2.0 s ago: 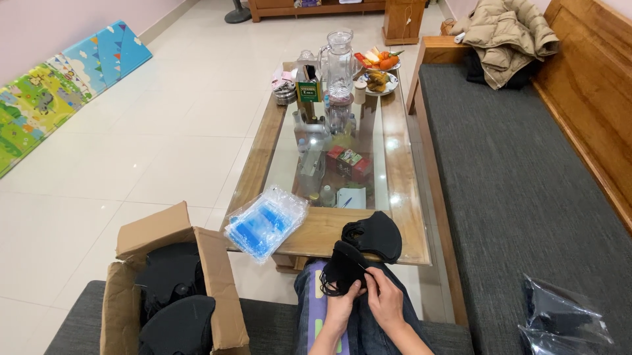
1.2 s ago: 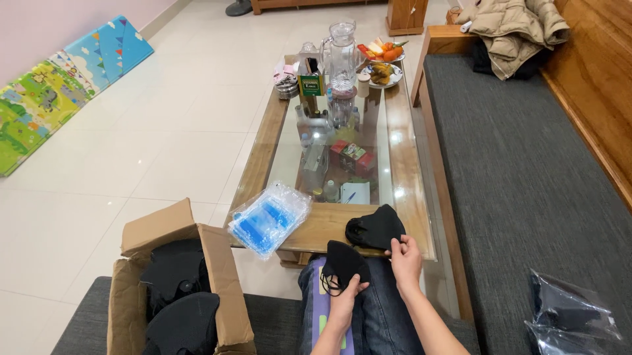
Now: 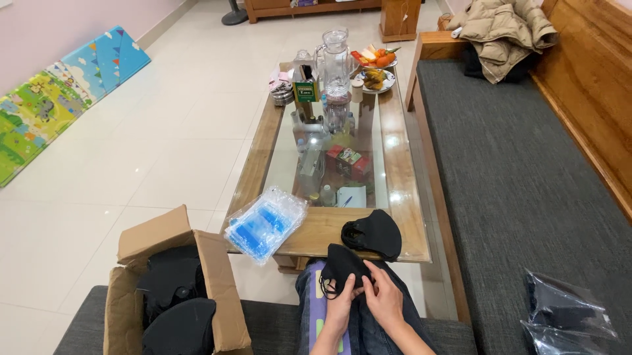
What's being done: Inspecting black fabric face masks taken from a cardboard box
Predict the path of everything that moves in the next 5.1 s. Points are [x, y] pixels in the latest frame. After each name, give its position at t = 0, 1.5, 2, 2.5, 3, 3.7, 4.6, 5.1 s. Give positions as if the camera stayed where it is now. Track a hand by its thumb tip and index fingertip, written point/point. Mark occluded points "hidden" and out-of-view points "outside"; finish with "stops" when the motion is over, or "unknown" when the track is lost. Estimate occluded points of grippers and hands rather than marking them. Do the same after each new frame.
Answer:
right hand: [365, 278]/[364, 260] [374, 258]/[371, 252] [392, 245]/[395, 239] [390, 247]/[394, 237] [363, 275]/[363, 260] [369, 278]/[368, 272] [392, 245]/[400, 239] [384, 249]/[388, 236]

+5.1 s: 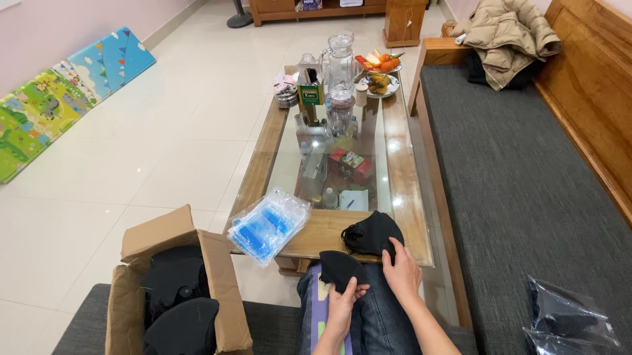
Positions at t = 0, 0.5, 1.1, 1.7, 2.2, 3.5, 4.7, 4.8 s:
small bunch of black face masks: [342, 269] [343, 268] [375, 232] hidden hidden hidden hidden hidden
left hand: [355, 277]/[353, 275] [357, 277]/[357, 273] [356, 277]/[357, 270] [357, 278]/[357, 272] [352, 256]/[346, 237] [351, 249]/[365, 223] [354, 254]/[366, 224] [357, 254]/[366, 223]
right hand: [386, 251]/[390, 239] [362, 275]/[364, 271] [389, 244]/[391, 242] [384, 247]/[409, 229] [379, 248]/[392, 240] [375, 249]/[380, 233] stops

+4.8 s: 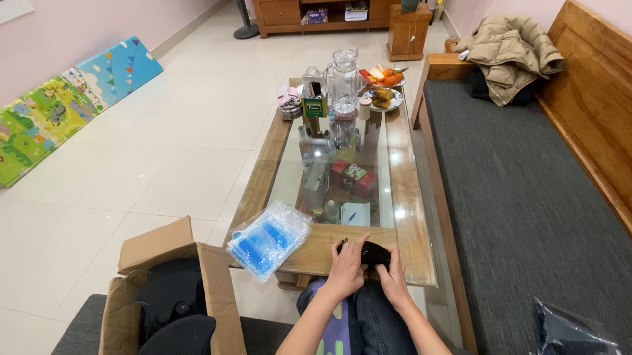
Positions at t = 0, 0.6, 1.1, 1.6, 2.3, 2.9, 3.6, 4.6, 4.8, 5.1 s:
stack of black face masks: [373, 253] [363, 259] [356, 280] [362, 282] [373, 281] [370, 282] [383, 283] [379, 262] [384, 264] [380, 271]
clear plastic bag with blue stripe: [270, 240] [270, 240] [270, 240] [270, 240] [271, 237] [271, 237] [335, 256] stops
left hand: [359, 267]/[369, 235] [359, 261]/[331, 240] [353, 272]/[349, 259] [340, 265]/[351, 258] [289, 251]/[285, 234] [277, 235]/[278, 235] [358, 286]/[353, 264] [340, 254]/[343, 254] [358, 265]/[350, 262] [349, 259]/[348, 264]
right hand: [381, 265]/[380, 249] [373, 270]/[377, 266] [365, 289]/[372, 270] [363, 293]/[361, 275] [379, 289]/[376, 279] [376, 292]/[372, 279] [390, 291]/[383, 278] [382, 268]/[385, 257] [386, 269]/[389, 258] [383, 275]/[385, 265]

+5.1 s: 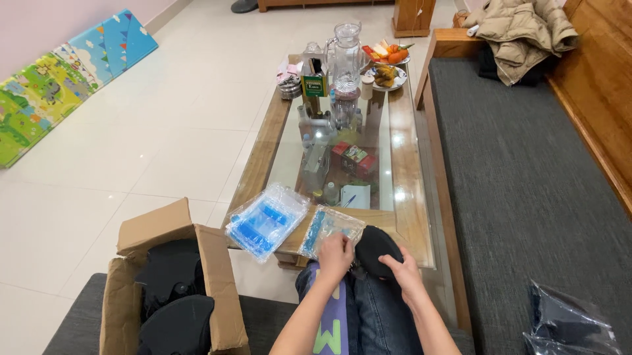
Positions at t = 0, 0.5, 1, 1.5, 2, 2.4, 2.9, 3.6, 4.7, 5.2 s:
stack of black face masks: [378, 252] [375, 252] [375, 253] [376, 247] [377, 244] [365, 261] [360, 262] [365, 252] [365, 234] [364, 239]
clear plastic bag with blue stripe: [334, 234] [334, 226] [339, 226] [348, 225] [358, 234] [352, 251] [356, 254] [362, 251] [364, 233] [363, 237]
left hand: [347, 241]/[347, 246] [351, 239]/[350, 240] [356, 244]/[356, 244] [364, 245]/[364, 244] [357, 255]/[314, 242] [353, 261]/[345, 254] [358, 263]/[351, 251] [350, 265]/[343, 258] [361, 247]/[356, 224] [357, 247]/[357, 224]
right hand: [381, 257]/[383, 247] [379, 257]/[379, 244] [375, 257]/[375, 240] [378, 243]/[374, 233] [383, 242]/[382, 237] [372, 253]/[370, 252] [370, 253]/[373, 246] [372, 257]/[384, 239] [371, 247]/[376, 221] [372, 250]/[380, 218]

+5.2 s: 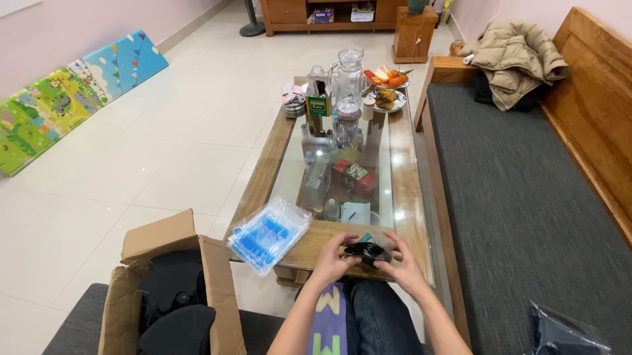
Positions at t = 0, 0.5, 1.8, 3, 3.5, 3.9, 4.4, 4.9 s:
stack of black face masks: [367, 252] [369, 255] [388, 260] hidden hidden hidden outside hidden
clear plastic bag with blue stripe: [367, 249] [369, 252] [395, 259] hidden hidden hidden outside hidden
left hand: [360, 260]/[360, 237] [359, 256]/[358, 240] [359, 257]/[351, 239] [342, 282]/[346, 276] [342, 281]/[345, 277] [342, 280]/[345, 275] [337, 295]/[339, 288] [274, 312]/[269, 295]
right hand: [374, 264]/[383, 233] [377, 262]/[384, 240] [398, 268]/[403, 257] unknown

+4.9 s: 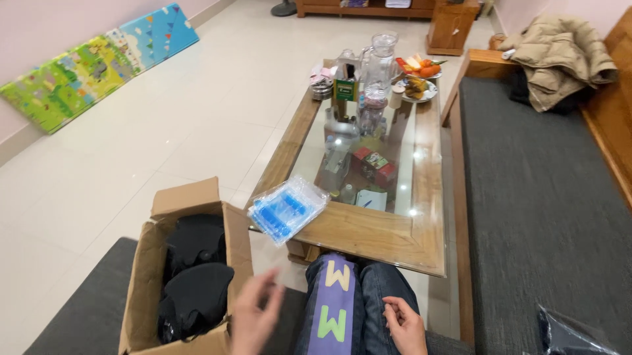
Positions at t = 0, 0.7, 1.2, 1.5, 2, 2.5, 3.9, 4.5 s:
stack of black face masks: [196, 295] [196, 295] [200, 295] [200, 293] [201, 289] [199, 283] [379, 238] [361, 256]
left hand: [279, 288]/[276, 270] [202, 275]/[195, 255] [207, 293]/[197, 272] [210, 293]/[196, 268] [208, 297]/[190, 276] [197, 287]/[178, 267] [369, 245]/[370, 219] [368, 266]/[367, 257]
right hand: [387, 306]/[382, 301] [390, 305]/[386, 299] [388, 307]/[383, 302] [388, 306]/[383, 302] [389, 308]/[383, 303] [389, 308]/[384, 304] [381, 245]/[387, 231] [372, 263]/[376, 249]

